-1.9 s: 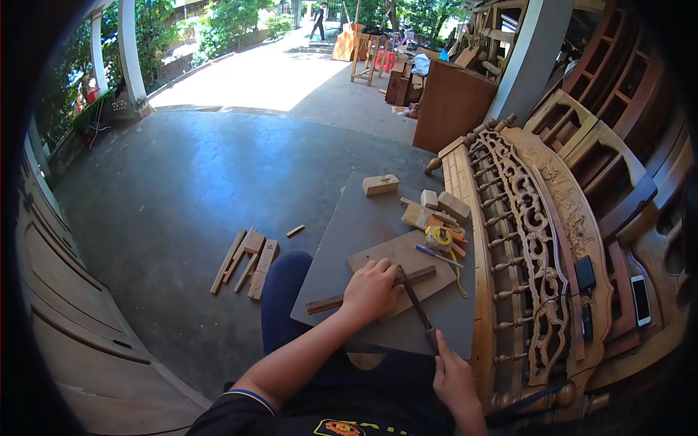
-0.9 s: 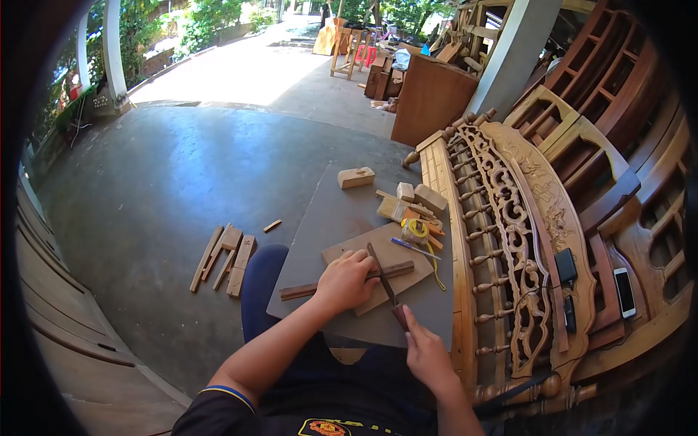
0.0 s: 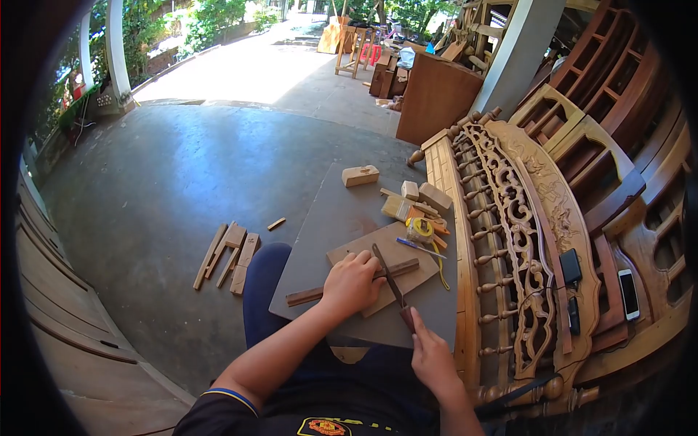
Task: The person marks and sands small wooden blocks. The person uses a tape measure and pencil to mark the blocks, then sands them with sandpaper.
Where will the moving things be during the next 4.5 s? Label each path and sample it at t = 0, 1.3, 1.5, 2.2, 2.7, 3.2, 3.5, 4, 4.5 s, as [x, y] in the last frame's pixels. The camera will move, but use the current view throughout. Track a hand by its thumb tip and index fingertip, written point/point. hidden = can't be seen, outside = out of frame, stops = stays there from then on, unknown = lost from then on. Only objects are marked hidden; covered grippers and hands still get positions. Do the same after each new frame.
hacksaw blade: [393, 284] [399, 301] [392, 279] [396, 290] [394, 285] [392, 280] [397, 292] [403, 301] [407, 302]
reddish-brown sandpaper: [409, 318] [413, 339] [404, 313] [412, 325] [410, 321] [407, 314] [413, 328] [420, 337] [427, 337]
right hand: [415, 337]/[415, 307] [417, 355]/[419, 324] [412, 335]/[412, 304] [417, 343]/[417, 313] [417, 339]/[416, 308] [415, 333]/[413, 303] [420, 346]/[419, 316] [425, 354]/[424, 323] [432, 355]/[431, 325]

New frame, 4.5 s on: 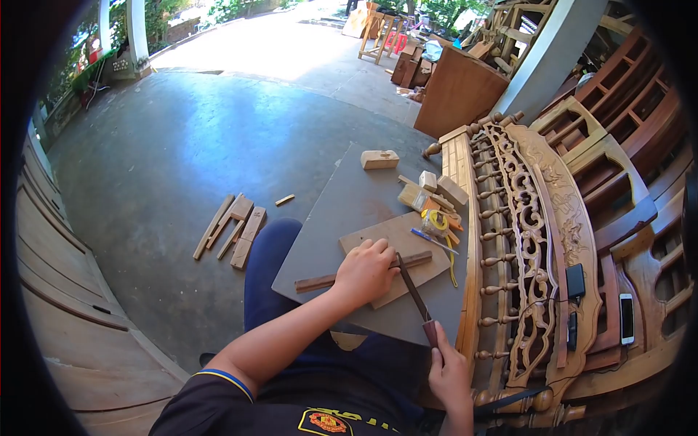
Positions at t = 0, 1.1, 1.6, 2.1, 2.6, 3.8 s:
long grooved wooden strip: [363, 274] [362, 270] [362, 271] [363, 270] [370, 274] [376, 268]
hacksaw blade: [416, 295] [412, 292] [414, 298] [415, 297] [410, 272] [420, 296]
reddish-brown sandpaper: [432, 334] [425, 330] [428, 335] [428, 334] [416, 304] [427, 329]
right hand: [434, 352]/[438, 322] [428, 346]/[431, 316] [431, 349]/[434, 319] [429, 349]/[434, 320] [417, 326]/[422, 295] [427, 347]/[433, 315]

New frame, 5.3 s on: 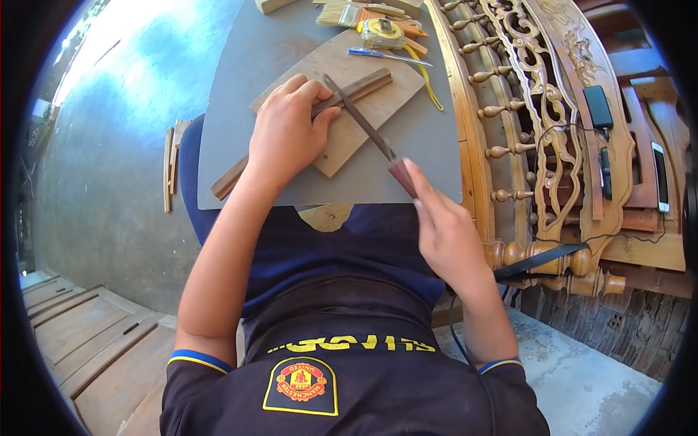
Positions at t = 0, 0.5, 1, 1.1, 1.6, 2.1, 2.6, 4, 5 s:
long grooved wooden strip: [302, 120] [302, 125] [301, 126] [299, 124] [292, 137] [274, 187] [286, 227] [293, 225] [199, 145]
short wooden block: hidden hidden hidden hidden hidden hidden hidden [376, 143] [426, 158]
hacksaw blade: [371, 131] [367, 125] [363, 120] [348, 103] [387, 76] [372, 61] stops
reddish-brown sandpaper: [405, 179] [398, 171] [396, 164] [379, 144] [431, 117] [409, 78] stops
left hand: [334, 109]/[322, 99] [333, 109]/[321, 97] [330, 107]/[318, 96] [330, 108]/[318, 96] [307, 134]/[305, 120] [292, 187]/[301, 167] [336, 231]/[329, 196] [315, 229]/[304, 182] [162, 131]/[144, 92]
right hand: [416, 201]/[407, 153] [414, 196]/[404, 150] [412, 190]/[401, 143] [400, 172]/[387, 126] [440, 129]/[448, 112] [364, 156]/[339, 125] [345, 212]/[354, 188] [385, 172]/[388, 124] [402, 185]/[435, 144]

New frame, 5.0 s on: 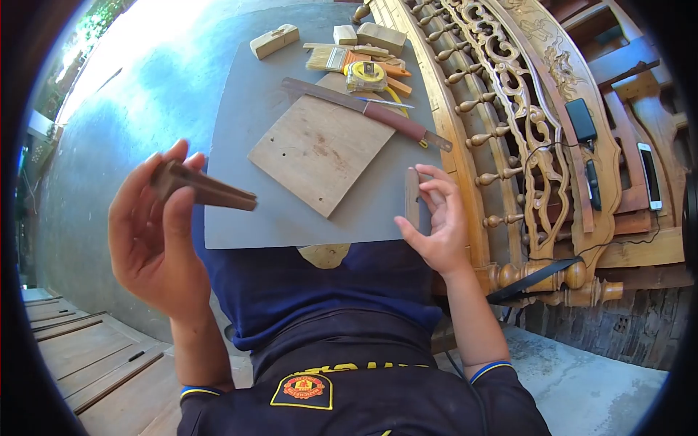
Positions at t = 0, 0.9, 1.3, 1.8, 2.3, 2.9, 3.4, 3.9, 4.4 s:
long grooved wooden strip: [205, 189] [282, 155] stops
short wooden block: [412, 197] [403, 209] [400, 195] [402, 190] [419, 203] [459, 220] [413, 253] [405, 282] [401, 293]
hacksaw blade: [358, 105] [358, 105] [358, 105] [358, 105] [380, 114] [444, 146] [327, 188] [321, 223] [285, 252]
reddish-brown sandpaper: [394, 121] [394, 121] [394, 121] [394, 121] [418, 126] [438, 150] [293, 167] [287, 183] [166, 180]
left hand: [180, 190]/[160, 152] [346, 169]/[354, 153] [328, 186]/[337, 173] [362, 112]/[364, 98] [397, 137]/[409, 123] [416, 175]/[425, 134] [267, 161]/[278, 127] [290, 183]/[282, 149] [152, 168]/[163, 147]
right hand: [392, 223]/[420, 184] [375, 234]/[434, 180] [394, 213]/[403, 178] [404, 202]/[409, 174] [418, 204]/[418, 188] [420, 196]/[452, 198] [378, 262]/[394, 246] [387, 302]/[379, 283] [394, 320]/[382, 314]

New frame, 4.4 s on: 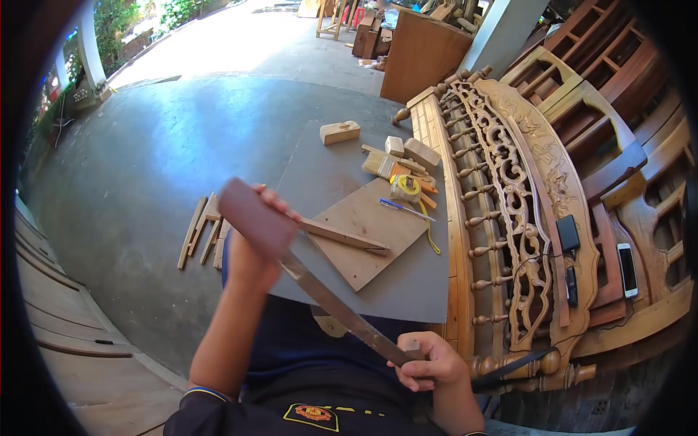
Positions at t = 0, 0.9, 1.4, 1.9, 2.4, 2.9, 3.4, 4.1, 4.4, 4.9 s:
long grooved wooden strip: [340, 237] [335, 232] [358, 202] [351, 182] stops
short wooden block: [411, 349] [390, 262] [409, 210] [393, 187] [413, 279] [433, 302] [428, 274] [434, 261] [433, 259] [412, 262]
hacksaw blade: [333, 305] [399, 194] [417, 177] [422, 175] [429, 198] stops
reddish-brown sandpaper: [257, 219] [356, 275] [351, 294] [332, 322] [323, 299] [378, 269] [382, 271] [385, 274] [388, 275] [381, 278]
flat wooden board: [365, 230] [365, 230] [362, 232] [351, 252] [360, 267] [376, 269] stops
left hand: [251, 205]/[261, 193] [346, 273]/[353, 255] [360, 295]/[346, 272] [340, 322]/[331, 306] [314, 296]/[326, 281] [366, 265]/[370, 248] [393, 273]/[383, 271] [384, 300]/[379, 253] [388, 298]/[388, 254] [393, 298]/[394, 248]
right hand: [404, 366]/[394, 363] [379, 255]/[387, 243] [399, 214]/[408, 206] [386, 195]/[396, 186] [403, 275]/[418, 264] [433, 287]/[428, 270] [429, 274]/[439, 247] [445, 263]/[447, 241] [440, 263]/[443, 246] [416, 272]/[423, 268]

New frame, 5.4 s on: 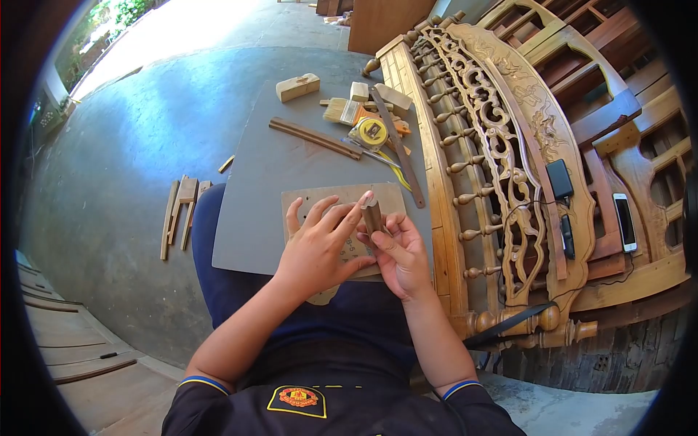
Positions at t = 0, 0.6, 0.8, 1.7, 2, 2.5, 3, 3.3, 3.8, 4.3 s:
short wooden block: [373, 219] [353, 225] [353, 224] [367, 227] [374, 234] [366, 226] [362, 254] [373, 249] [430, 249] [386, 253]
reddish-brown sandpaper: [351, 242] [353, 240] [353, 240] [352, 238] [344, 236] [341, 237] [340, 234] [342, 236] [359, 278] [338, 241]
left hand: [371, 262]/[363, 197] [353, 249]/[348, 211] [352, 248]/[347, 214] [362, 259]/[343, 215] [355, 266]/[341, 221] [345, 266]/[334, 217] [350, 277]/[335, 213] [345, 286]/[339, 228] [345, 268]/[340, 273] [343, 234]/[321, 231]
right hand: [376, 236]/[388, 225] [353, 241]/[360, 236] [353, 242]/[359, 235] [360, 236]/[364, 220] [365, 240]/[367, 223] [352, 237]/[358, 216] [350, 260]/[360, 236] [370, 251]/[382, 230] [429, 252]/[424, 238] [369, 251]/[378, 239]

